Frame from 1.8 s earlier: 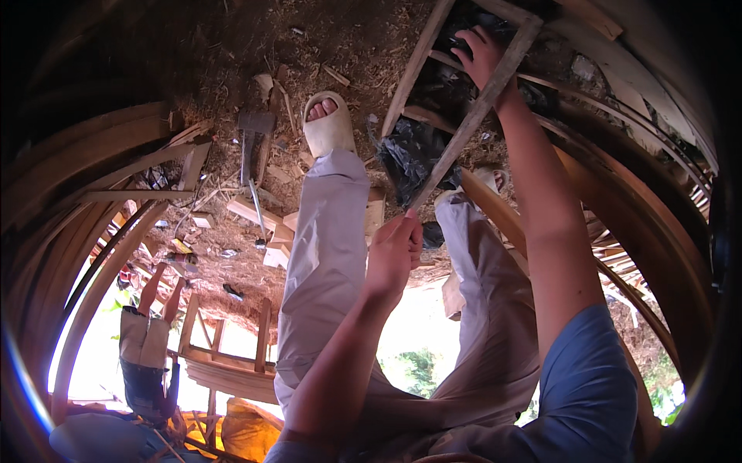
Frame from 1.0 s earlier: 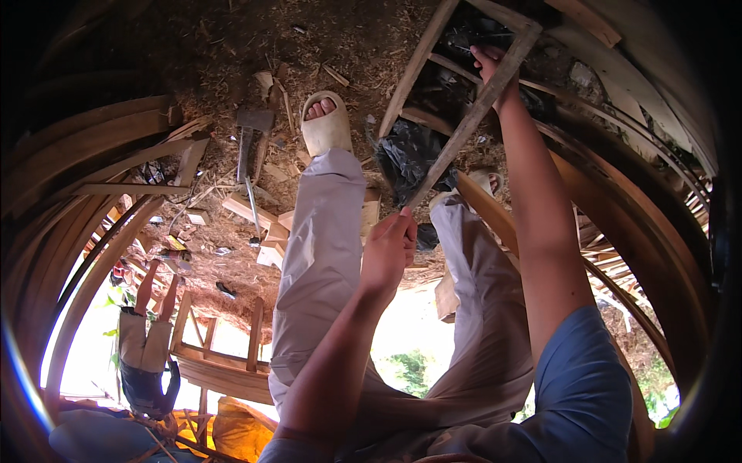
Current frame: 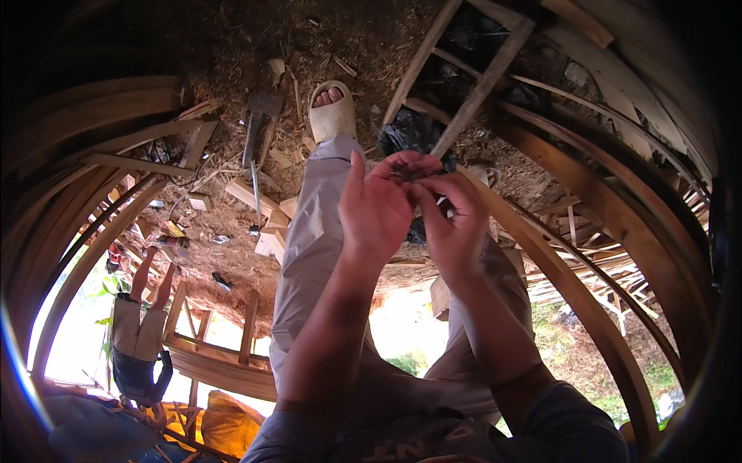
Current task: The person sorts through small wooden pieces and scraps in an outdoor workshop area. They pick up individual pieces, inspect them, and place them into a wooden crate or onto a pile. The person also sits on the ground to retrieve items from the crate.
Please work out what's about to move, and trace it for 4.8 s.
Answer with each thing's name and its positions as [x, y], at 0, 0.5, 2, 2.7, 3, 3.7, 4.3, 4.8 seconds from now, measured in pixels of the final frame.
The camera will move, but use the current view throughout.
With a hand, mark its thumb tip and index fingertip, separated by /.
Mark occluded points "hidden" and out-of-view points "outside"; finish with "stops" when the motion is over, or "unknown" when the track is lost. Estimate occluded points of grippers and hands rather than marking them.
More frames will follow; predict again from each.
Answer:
small bunch of nails: [402, 172] [407, 175] [426, 167] [433, 171] [432, 170] [431, 172] [421, 192] hidden
left hand: [353, 153]/[413, 156] [357, 153]/[418, 156] [369, 144]/[435, 147] [381, 148]/[441, 152] [383, 148]/[440, 152] [392, 151]/[441, 155] [408, 168]/[423, 178] [416, 178]/[425, 190]
right hand: [420, 189]/[424, 185] [442, 182]/[436, 174] [496, 155]/[489, 150] [489, 162]/[482, 155] [493, 160]/[484, 152] [481, 161]/[474, 157] [510, 78]/[505, 80] [486, 60]/[489, 58]

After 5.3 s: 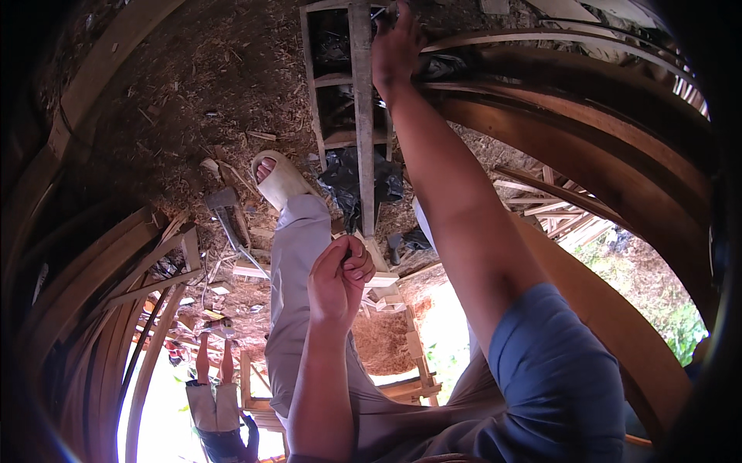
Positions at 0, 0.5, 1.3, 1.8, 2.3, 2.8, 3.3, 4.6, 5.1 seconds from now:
small bunch of nails: hidden hidden [354, 241] [353, 272] hidden hidden hidden [352, 247] [348, 244]
left hand: [341, 242]/[352, 255] [338, 243]/[349, 256] [300, 232]/[357, 223] [250, 281]/[354, 219] unknown
right hand: [374, 27]/[387, 16] [372, 34]/[376, 31] [404, 65]/[406, 61] [406, 268]/[410, 259] unknown

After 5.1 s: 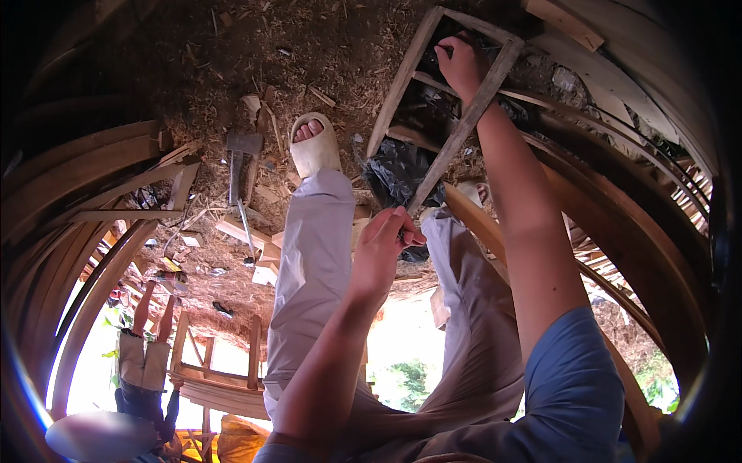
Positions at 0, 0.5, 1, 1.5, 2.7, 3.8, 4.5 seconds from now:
left hand: [397, 211]/[412, 228] [401, 208]/[419, 226] [368, 193]/[414, 209] [359, 204]/[418, 221] unknown
right hand: [439, 46]/[442, 46] [453, 52]/[454, 53] [487, 88]/[484, 87] [546, 208]/[548, 207] unknown

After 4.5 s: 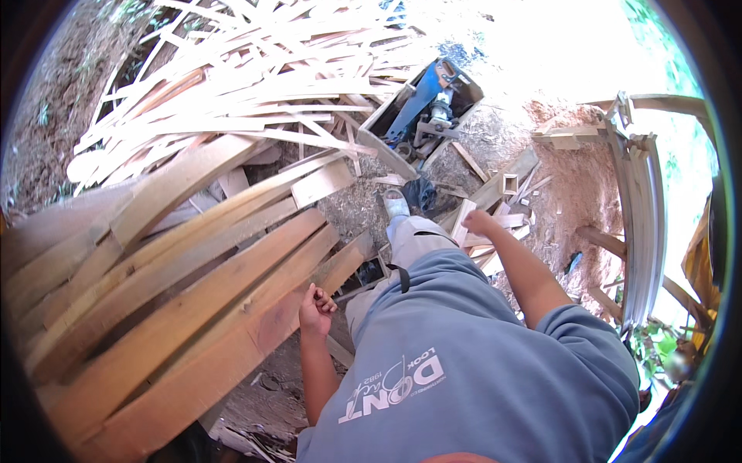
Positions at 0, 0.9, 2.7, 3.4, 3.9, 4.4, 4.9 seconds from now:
hatchet with dark handle: hidden hidden [431, 299] [413, 323] [496, 347] [572, 300] [530, 274]
left hand: [309, 284]/[317, 296] [296, 206]/[291, 214] [402, 203]/[392, 202] [401, 142]/[391, 138] [412, 154]/[400, 139] [427, 114]/[414, 106] [457, 56]/[454, 55]
right hand: [461, 224]/[466, 224] [452, 277]/[451, 283] [408, 302]/[411, 307] [401, 327]/[400, 326] [471, 346]/[475, 341] [546, 287]/[539, 291] [501, 276]/[496, 280]

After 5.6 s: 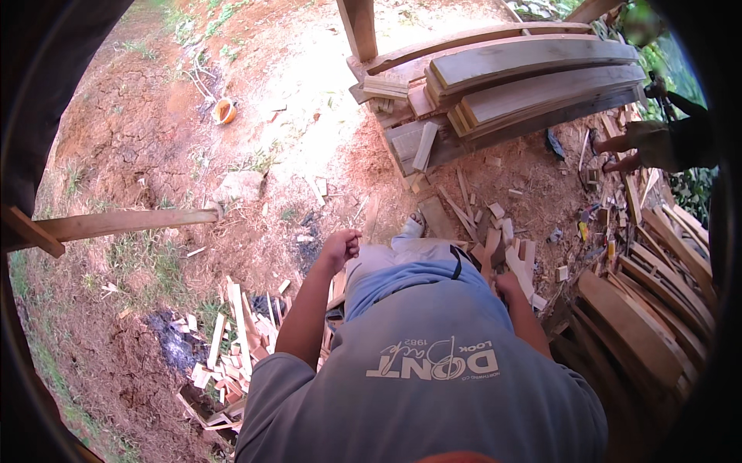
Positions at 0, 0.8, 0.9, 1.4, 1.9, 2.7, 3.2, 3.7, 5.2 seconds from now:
hatchet with dark handle: [493, 262] [460, 269] [458, 269] [422, 234] [419, 190] [427, 163] [417, 166] [422, 155] [408, 137]
block of stacked wood pieces: [386, 88] [386, 88] [391, 87] [401, 96] [385, 136] [326, 129] [308, 129] [307, 132] [343, 147]
short flat wooden strip: [424, 146] [424, 146] [424, 146] [424, 146] [424, 146] [424, 146] [424, 146] [424, 146] [438, 131]
left hand: [353, 233]/[358, 237] [373, 98]/[367, 79] [378, 96]/[374, 76] [387, 103]/[386, 88] [385, 127]/[391, 146] [327, 132]/[321, 135] [311, 131]/[302, 135] [309, 135]/[300, 138] [342, 150]/[343, 152]
right hand: [490, 276]/[494, 283] [447, 269]/[451, 273] [445, 269]/[447, 275] [409, 229]/[415, 238] [392, 182]/[402, 191] [419, 164]/[437, 164] [415, 169]/[431, 167] [419, 157]/[434, 157] [432, 136]/[452, 134]

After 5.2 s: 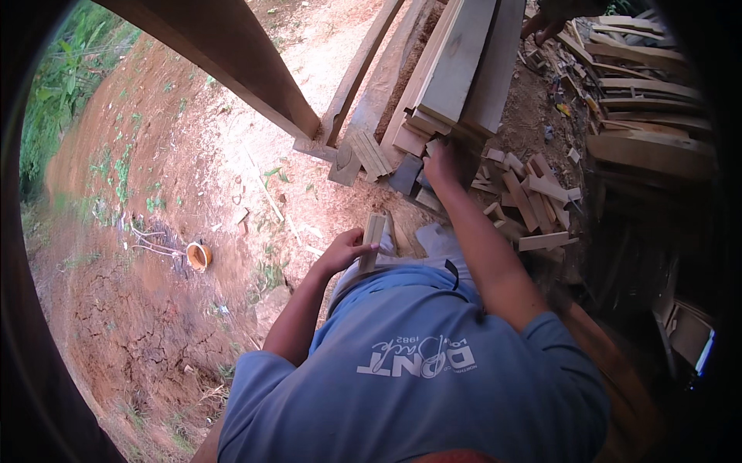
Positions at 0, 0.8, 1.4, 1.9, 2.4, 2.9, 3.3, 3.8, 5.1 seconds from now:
block of stacked wood pieces: [372, 241] [334, 249] [332, 272] [352, 233] [431, 200] [480, 221] [475, 221] [469, 230] [459, 220]
short flat wooden strip: [431, 149] [361, 162] [367, 86] [377, 93] stops
left hand: [376, 246]/[372, 241] [338, 249]/[339, 248] [336, 273]/[336, 270] [354, 234]/[358, 233] [397, 188]/[388, 188] [347, 138]/[344, 138] [355, 138]/[354, 133] [360, 111]/[362, 95] [376, 141]/[369, 131]
right hand: [427, 157]/[444, 142] [369, 173]/[370, 155] [369, 92]/[371, 81] [365, 238]/[371, 214] [427, 227]/[438, 207] [472, 243]/[485, 227] [468, 246]/[481, 229] [461, 254]/[478, 235] [453, 248]/[470, 226]

